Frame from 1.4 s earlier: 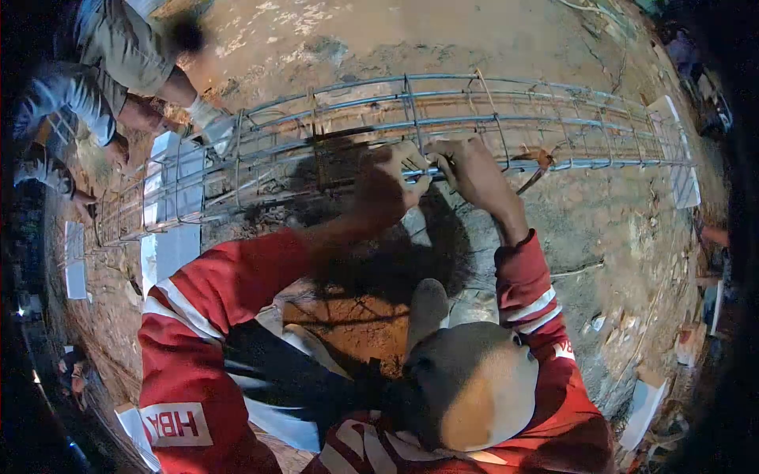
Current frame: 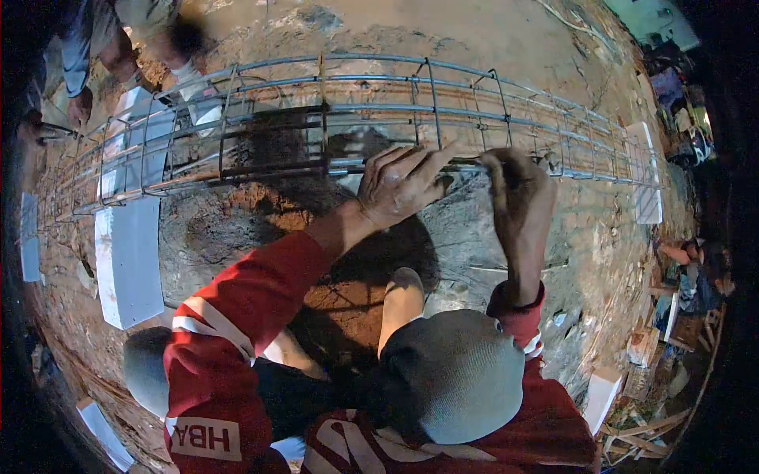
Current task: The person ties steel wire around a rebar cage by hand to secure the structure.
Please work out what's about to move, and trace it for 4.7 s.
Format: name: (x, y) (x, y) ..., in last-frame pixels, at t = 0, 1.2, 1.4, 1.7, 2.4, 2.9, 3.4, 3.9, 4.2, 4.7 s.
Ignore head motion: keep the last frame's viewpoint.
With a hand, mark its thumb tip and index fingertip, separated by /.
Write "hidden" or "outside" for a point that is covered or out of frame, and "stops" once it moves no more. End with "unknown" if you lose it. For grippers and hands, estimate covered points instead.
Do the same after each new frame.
steel pincer pliers: (540, 162) (537, 175) (617, 171) (521, 217) (461, 205) (443, 221) (437, 206) (490, 229) (467, 237) (452, 219)
thin steel tie wire: (465, 160) (414, 207) stops
left hand: (440, 185)/(455, 149) (455, 135)/(440, 138) (456, 138)/(439, 138) (460, 143)/(450, 134) (452, 127)/(457, 132) (459, 135)/(444, 130) (453, 135)/(446, 135) (453, 134)/(440, 134) (451, 128)/(452, 130) (457, 135)/(446, 132)
right hand: (492, 168)/(491, 166) (561, 167)/(565, 162) (652, 169)/(644, 157) (527, 191)/(515, 175) (453, 216)/(462, 190) (433, 229)/(431, 215) (415, 238)/(438, 228) (500, 238)/(487, 212) (471, 258)/(468, 230) (467, 237)/(469, 223)

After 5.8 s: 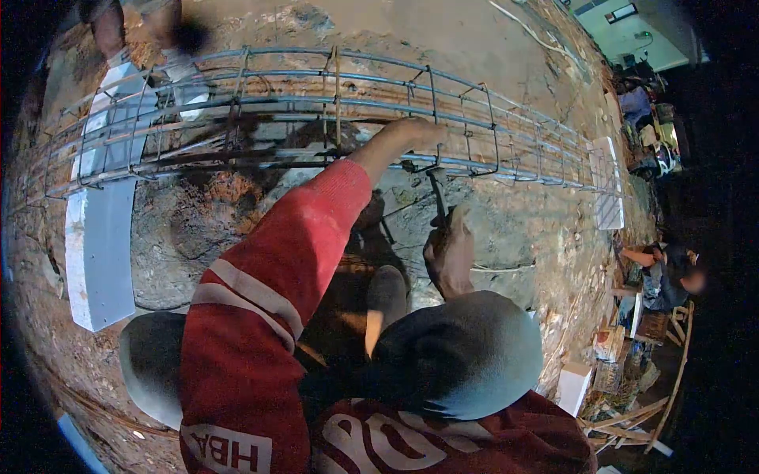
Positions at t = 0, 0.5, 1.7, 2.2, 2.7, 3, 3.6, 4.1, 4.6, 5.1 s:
steel pincer pliers: (440, 201) (442, 202) (452, 212) (443, 218) (446, 221) (457, 235) (439, 239) (416, 237) (440, 252) (449, 252)
thin steel tie wire: (409, 204) (409, 204) hidden hidden hidden hidden hidden hidden (438, 229) (485, 196)
left hand: (444, 136)/(433, 140) (447, 138)/(434, 138) (450, 142)/(425, 141) (448, 198)/(421, 179) (466, 184)/(465, 205) (456, 169)/(442, 183) (458, 177)/(466, 193) (463, 178)/(464, 196) (457, 249)/(442, 242) (505, 212)/(498, 210)
right hand: (435, 235)/(443, 222) (442, 227)/(448, 216) (457, 241)/(460, 223) (431, 239)/(436, 234) (431, 251)/(434, 248) (442, 245)/(451, 243) (433, 268)/(423, 261) (410, 285)/(399, 289) (421, 280)/(414, 268) (439, 257)/(439, 245)

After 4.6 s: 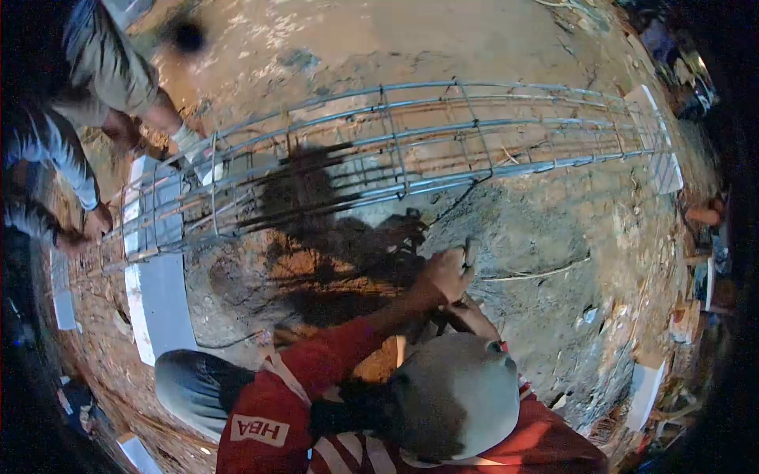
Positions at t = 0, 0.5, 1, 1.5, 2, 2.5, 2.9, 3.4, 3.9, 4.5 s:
steel pincer pliers: (463, 270) (468, 269) (553, 229) (506, 197) hidden hidden hidden hidden hidden (475, 198)
thin steel tie wire: (457, 246) (486, 209) (484, 193) (477, 199) (510, 184) (551, 163) (591, 144) (523, 157) (385, 152) (388, 144)
left hand: (473, 268)/(459, 262) (495, 229)/(489, 227) (479, 178)/(466, 189) (456, 191)/(451, 177) (498, 129)/(504, 146) (435, 51)/(464, 82) (531, 142)/(540, 126) (507, 146)/(514, 141) (341, 107)/(330, 106) (374, 122)/(368, 123)
right hand: (441, 304)/(439, 291) (457, 278)/(459, 263) (571, 238)/(565, 222) (511, 201)/(527, 188) (467, 244)/(493, 192) (580, 167)/(557, 176) (699, 109)/(686, 97) (570, 200)/(566, 190) (409, 170)/(412, 163) (407, 165)/(408, 148)

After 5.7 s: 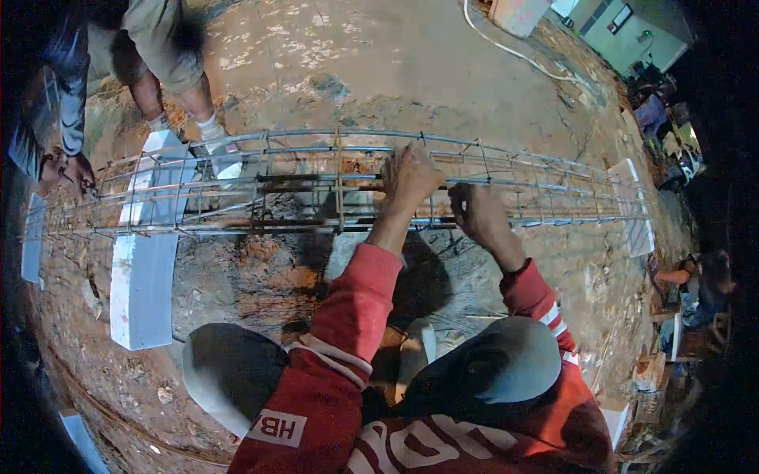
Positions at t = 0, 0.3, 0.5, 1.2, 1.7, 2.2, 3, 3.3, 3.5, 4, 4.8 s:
steel pincer pliers: (473, 242) (473, 242) (473, 242) (473, 242) (473, 242) (473, 242) (473, 242) (484, 235) (489, 231) (526, 239) (477, 275)
thin steel tie wire: (446, 186) (437, 186) (441, 181) (441, 190) (439, 152) (452, 194) (472, 152) (453, 104) (457, 111) (467, 128) (467, 128)
left hand: (434, 170)/(415, 159) (431, 169)/(420, 160) (428, 169)/(416, 158) (426, 169)/(423, 168) (439, 185)/(421, 145) (430, 163)/(417, 159) (451, 189)/(436, 173) (442, 166)/(438, 165) (445, 173)/(434, 166) (429, 224)/(409, 211) (444, 205)/(428, 183)
right hand: (457, 202)/(457, 191) (442, 209)/(439, 178) (441, 204)/(442, 191) (463, 201)/(460, 186) (461, 142)/(456, 137) (498, 239)/(492, 231) (500, 233)/(514, 223) (510, 232)/(506, 226) (513, 233)/(508, 226) (555, 259)/(550, 254) (494, 288)/(485, 280)

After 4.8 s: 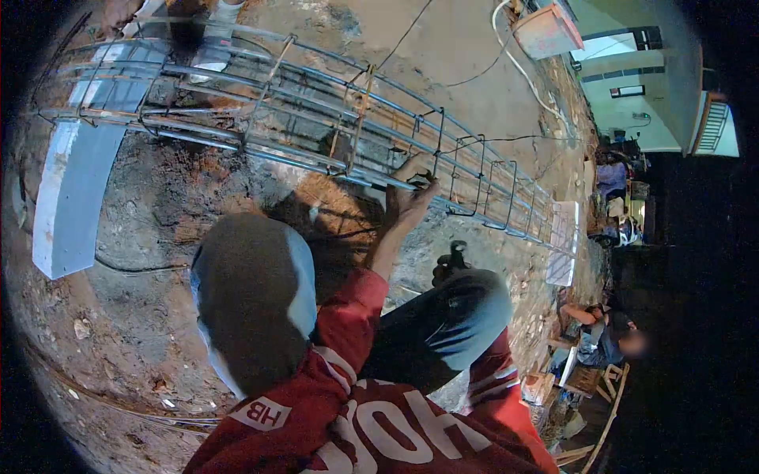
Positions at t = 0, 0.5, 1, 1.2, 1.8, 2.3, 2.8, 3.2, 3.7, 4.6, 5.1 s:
steel pincer pliers: (453, 261) (493, 178) (475, 154) (475, 153) (473, 152) (469, 159) (473, 154) (470, 154) (459, 156) (446, 149) (454, 151)
right hand: (463, 276)/(453, 266) (489, 193)/(484, 161) (483, 170)/(485, 141) (484, 169)/(486, 140) (486, 165)/(487, 132) (483, 171)/(476, 146) (489, 158)/(489, 143) (499, 159)/(497, 137) (493, 163)/(494, 142) (510, 151)/(492, 126) (523, 155)/(499, 135)

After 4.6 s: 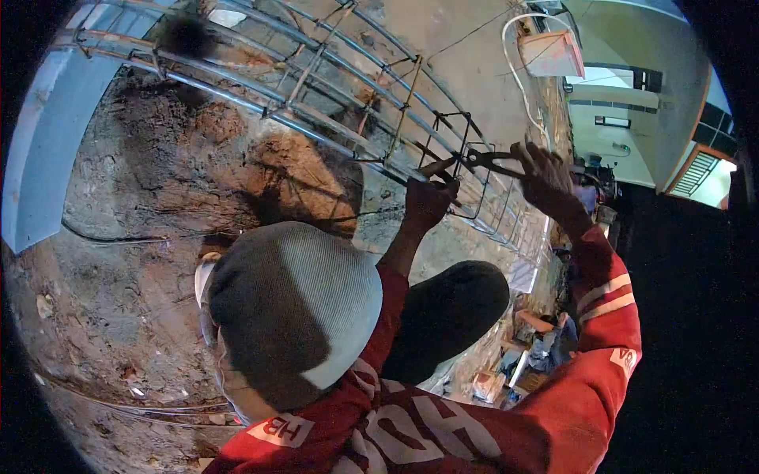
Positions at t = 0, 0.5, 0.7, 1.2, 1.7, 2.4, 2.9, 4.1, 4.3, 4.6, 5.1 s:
right hand: (527, 169)/(519, 144) (536, 174)/(518, 151) (516, 195)/(517, 198) (537, 198)/(521, 176) (537, 183)/(531, 163) (539, 167)/(528, 149) (539, 179)/(537, 145) (534, 199)/(538, 184) (536, 218)/(540, 201) (542, 179)/(547, 145) (533, 218)/(548, 218)

